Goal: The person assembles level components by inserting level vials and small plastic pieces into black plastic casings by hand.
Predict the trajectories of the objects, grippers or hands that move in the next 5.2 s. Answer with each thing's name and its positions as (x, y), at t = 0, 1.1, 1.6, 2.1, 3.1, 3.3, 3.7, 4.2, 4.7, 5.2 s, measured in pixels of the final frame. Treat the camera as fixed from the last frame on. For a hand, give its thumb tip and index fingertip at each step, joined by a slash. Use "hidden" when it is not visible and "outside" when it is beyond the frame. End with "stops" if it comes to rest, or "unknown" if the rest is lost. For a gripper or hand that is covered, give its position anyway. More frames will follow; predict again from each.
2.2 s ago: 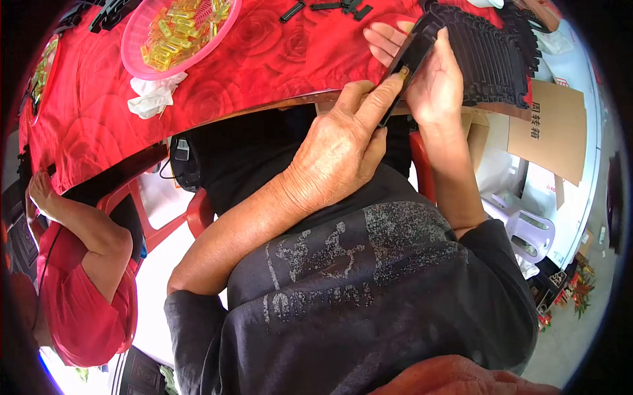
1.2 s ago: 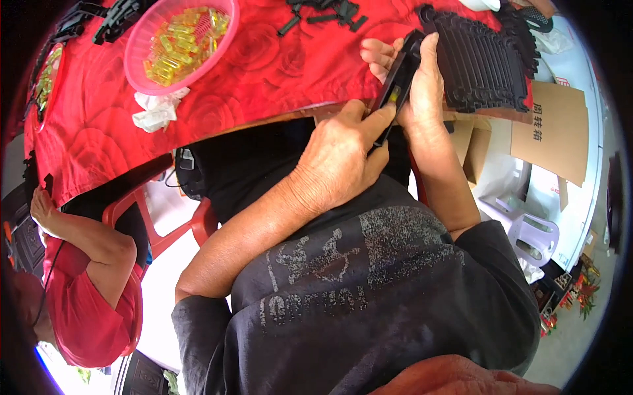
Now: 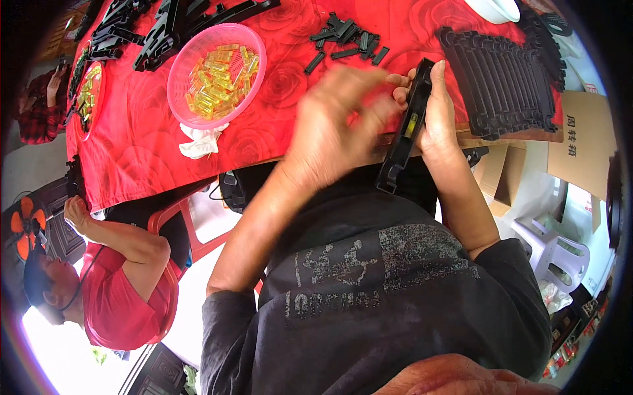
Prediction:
long black plastic level casing: (410, 124) (402, 118) (398, 119) (397, 117) (399, 137) (393, 137) (385, 134) (382, 140) (370, 154) (374, 148)
yellow level vial: (411, 124) (403, 118) (400, 119) (400, 124) (400, 137) (395, 137) (387, 135) (384, 142) (373, 155) hidden
small black plastic cover strip: (315, 62) (338, 87) (361, 101) hidden hidden hidden hidden (363, 136) (352, 152) (368, 154)
left hand: (385, 106)/(385, 77) (335, 94)/(327, 92) (352, 108)/(342, 111) (373, 131)/(372, 130) (368, 165)/(369, 169) (366, 160)/(365, 158) (362, 148)/(361, 139) (346, 131)/(345, 121) (337, 137)/(341, 133) (357, 140)/(346, 124)
right hand: (447, 62)/(411, 75) (447, 64)/(412, 72) (449, 66)/(410, 71) (447, 65)/(407, 72) (441, 86)/(394, 92) (431, 97)/(390, 102) (408, 111)/(378, 109) (398, 122)/(370, 131) (376, 175)/(371, 154) (381, 161)/(376, 141)

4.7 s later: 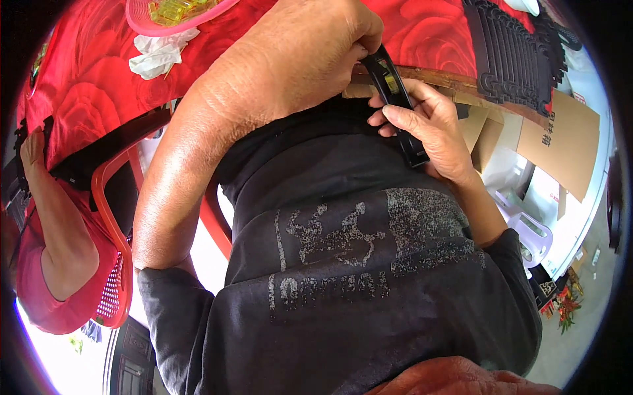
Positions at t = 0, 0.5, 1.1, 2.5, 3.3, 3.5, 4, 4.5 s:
long black plastic level casing: (389, 81) (390, 76) (394, 69) (397, 62) (403, 67) stops
small black plastic cover strip: (375, 71) (389, 79) (396, 73) (398, 65) (403, 68) stops
left hand: (359, 49)/(363, 46) (377, 61)/(367, 40) (379, 56)/(374, 36) (385, 44)/(384, 18) (388, 45)/(386, 22) (390, 45)/(390, 22) (388, 62)/(384, 26) (391, 59)/(385, 29)
right hand: (388, 107)/(377, 85) (393, 94)/(382, 74) (405, 84)/(394, 76) (411, 78)/(402, 70) (409, 80)/(399, 72) stops

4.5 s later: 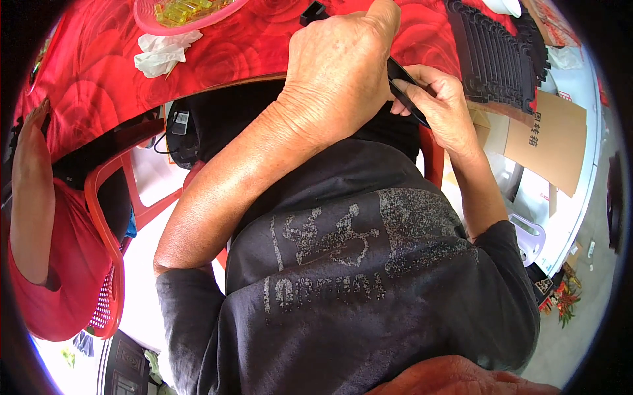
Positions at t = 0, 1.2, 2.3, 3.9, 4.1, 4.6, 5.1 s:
long black plastic level casing: (394, 72) (373, 63) (381, 79) (365, 79) (366, 81) (372, 82) (363, 83)
small black plastic cover strip: (394, 74) (380, 69) (384, 81) (376, 81) (376, 84) (380, 84) (374, 85)
left hand: (381, 61)/(376, 33) (369, 44)/(359, 34) (367, 70)/(358, 63) (346, 72)/(345, 63) (351, 76)/(352, 65) (359, 78)/(357, 67) (343, 78)/(354, 69)

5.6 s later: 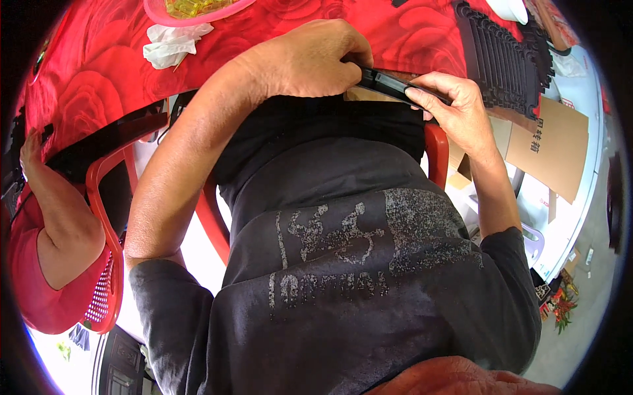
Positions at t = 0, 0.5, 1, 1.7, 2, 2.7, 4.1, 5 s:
long black plastic level casing: (376, 81) (383, 81) (384, 83) (377, 87) (376, 86) (381, 90) (383, 100) (384, 102)
small black plastic cover strip: (391, 85) (395, 84) (393, 86) (386, 88) (384, 87) (389, 92) (395, 99) (393, 101)
left hand: (353, 72)/(361, 69) (365, 76)/(363, 69) (363, 74)/(373, 68) (355, 84)/(364, 81) (361, 84)/(365, 79) (368, 85)/(367, 80) (374, 95)/(374, 88) (375, 98)/(379, 89)

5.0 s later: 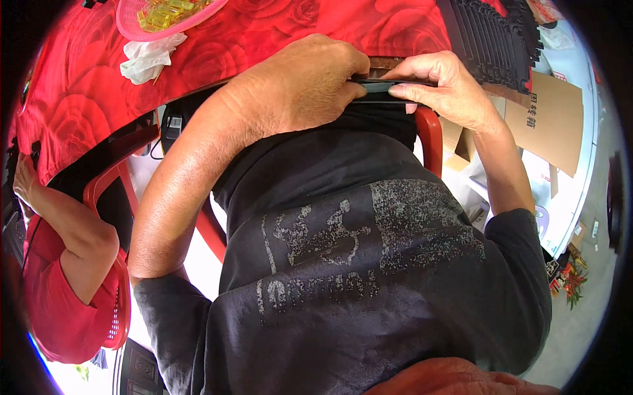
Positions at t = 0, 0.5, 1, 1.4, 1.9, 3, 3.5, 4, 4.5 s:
long black plastic level casing: (368, 90) (362, 84) (364, 86) (366, 85) (369, 88) (371, 99) (376, 101) (381, 101) (391, 99)
small black plastic cover strip: (377, 88) (374, 82) (374, 82) (377, 80) (376, 83) (381, 94) (381, 95) (383, 94) (394, 92)
left hand: (357, 87)/(360, 77) (343, 85)/(359, 70) (345, 85)/(354, 72) (344, 81)/(349, 71) (355, 86)/(357, 74) (359, 97)/(357, 87) (361, 96)/(357, 89) (368, 96)/(356, 92) (377, 92)/(365, 86)

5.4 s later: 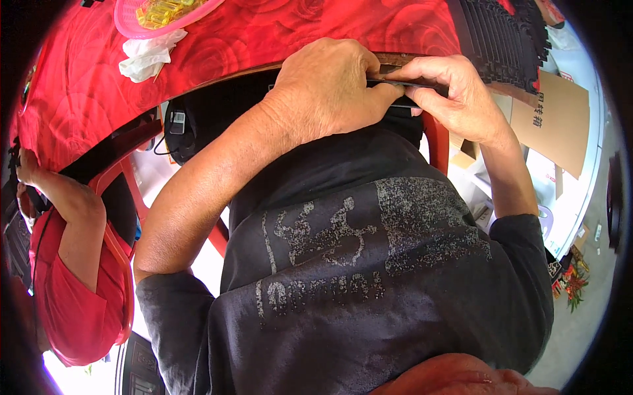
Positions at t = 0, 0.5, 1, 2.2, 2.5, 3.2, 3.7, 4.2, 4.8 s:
long black plastic level casing: (384, 84) (381, 85) (378, 77) (383, 83) (378, 80) (345, 1) outside (380, 21) (397, 48)
left hand: (388, 91)/(364, 82) (381, 95)/(361, 82) (379, 87)/(362, 70) (366, 78)/(352, 67) (362, 76)/(335, 60) (374, 24)/(337, 23) (383, 20)/(364, 34) (383, 23)/(361, 31) (392, 65)/(384, 67)
right hand: (406, 90)/(387, 80) (413, 93)/(387, 78) (415, 87)/(384, 70) (388, 83)/(376, 72) (381, 78)/(369, 69) (373, 31)/(364, 34) (379, 28)/(372, 35) (430, 21)/(400, 19) outside

